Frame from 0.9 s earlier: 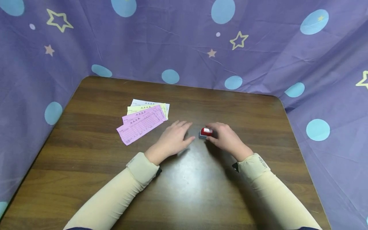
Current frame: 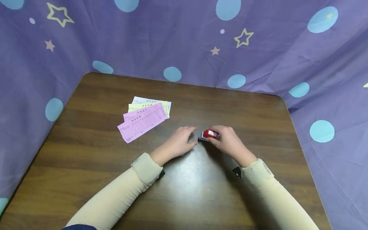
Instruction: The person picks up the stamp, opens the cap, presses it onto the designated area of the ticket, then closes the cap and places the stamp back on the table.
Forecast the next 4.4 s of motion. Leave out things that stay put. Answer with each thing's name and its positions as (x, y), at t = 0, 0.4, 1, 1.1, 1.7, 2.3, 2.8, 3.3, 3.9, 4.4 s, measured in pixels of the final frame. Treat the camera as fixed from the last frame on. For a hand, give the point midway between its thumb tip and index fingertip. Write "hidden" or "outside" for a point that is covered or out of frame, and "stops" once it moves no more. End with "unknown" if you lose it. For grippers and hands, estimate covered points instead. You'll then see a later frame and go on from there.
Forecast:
red stamp: (209, 134) (209, 137) (209, 136) (208, 136) (210, 134) (212, 133) (213, 133) (215, 132) stops
pale blue stamp cap: (202, 139) (198, 139) (198, 137) (198, 136) (196, 137) (196, 148) (207, 160) (211, 163) stops
left hand: (193, 136) (197, 142) (197, 139) (196, 139) (194, 139) (192, 151) (203, 163) (204, 164) (206, 165) (205, 161)
right hand: (203, 137) (202, 140) (202, 138) (202, 138) (204, 137) (206, 136) (208, 134) stops

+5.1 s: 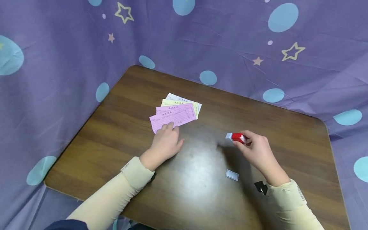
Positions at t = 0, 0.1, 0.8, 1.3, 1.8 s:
pink ticket: (171, 120) (171, 120) (171, 120) (172, 120) (178, 124)
left hand: (176, 136) (172, 136) (168, 139) (169, 137) (173, 140)

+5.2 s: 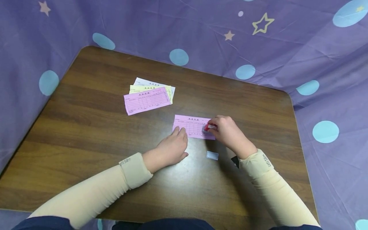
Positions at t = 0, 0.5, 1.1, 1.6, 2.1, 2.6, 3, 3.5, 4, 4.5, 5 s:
red stamp: (207, 128) (207, 128) (208, 128) (221, 125) (232, 126) (240, 131) (242, 132) (247, 135) (246, 134) (236, 133) (222, 130)
pink ticket: (194, 127) (193, 127) (194, 127) (196, 128) (202, 127) (222, 121) (233, 112) (246, 109) stops
left hand: (182, 145) (182, 144) (182, 145) (183, 145) (188, 143) (203, 134) (217, 127) (230, 123) (227, 120) (192, 127) (152, 126)
right hand: (204, 129) (204, 129) (205, 128) (219, 126) (230, 128) (237, 131) (240, 133) (245, 136) (244, 135) (233, 135) (222, 133)

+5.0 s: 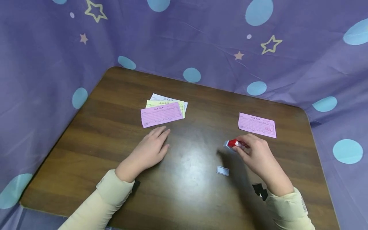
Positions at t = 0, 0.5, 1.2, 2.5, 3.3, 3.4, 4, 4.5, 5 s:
pink ticket: (162, 114) (161, 114) (161, 115) (183, 134) (201, 144) stops
left hand: (164, 137) (155, 130) (152, 130) (170, 149) (187, 159) (187, 159) (185, 161) stops

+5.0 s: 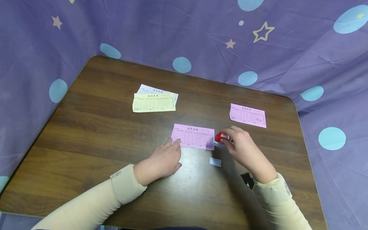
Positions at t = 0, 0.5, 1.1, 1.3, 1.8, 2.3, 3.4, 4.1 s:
red stamp: (220, 137) (207, 138) (204, 138) (205, 138) (205, 138) (205, 137) (220, 130) (222, 134)
right hand: (216, 137) (205, 137) (203, 137) (204, 137) (203, 137) (203, 138) (219, 132) (222, 135)

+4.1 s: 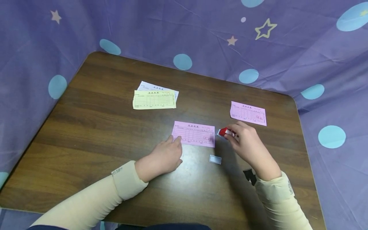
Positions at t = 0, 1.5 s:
red stamp: (223, 132) (262, 143)
pink ticket: (194, 134) (248, 135)
left hand: (177, 152) (232, 155)
right hand: (222, 133) (262, 143)

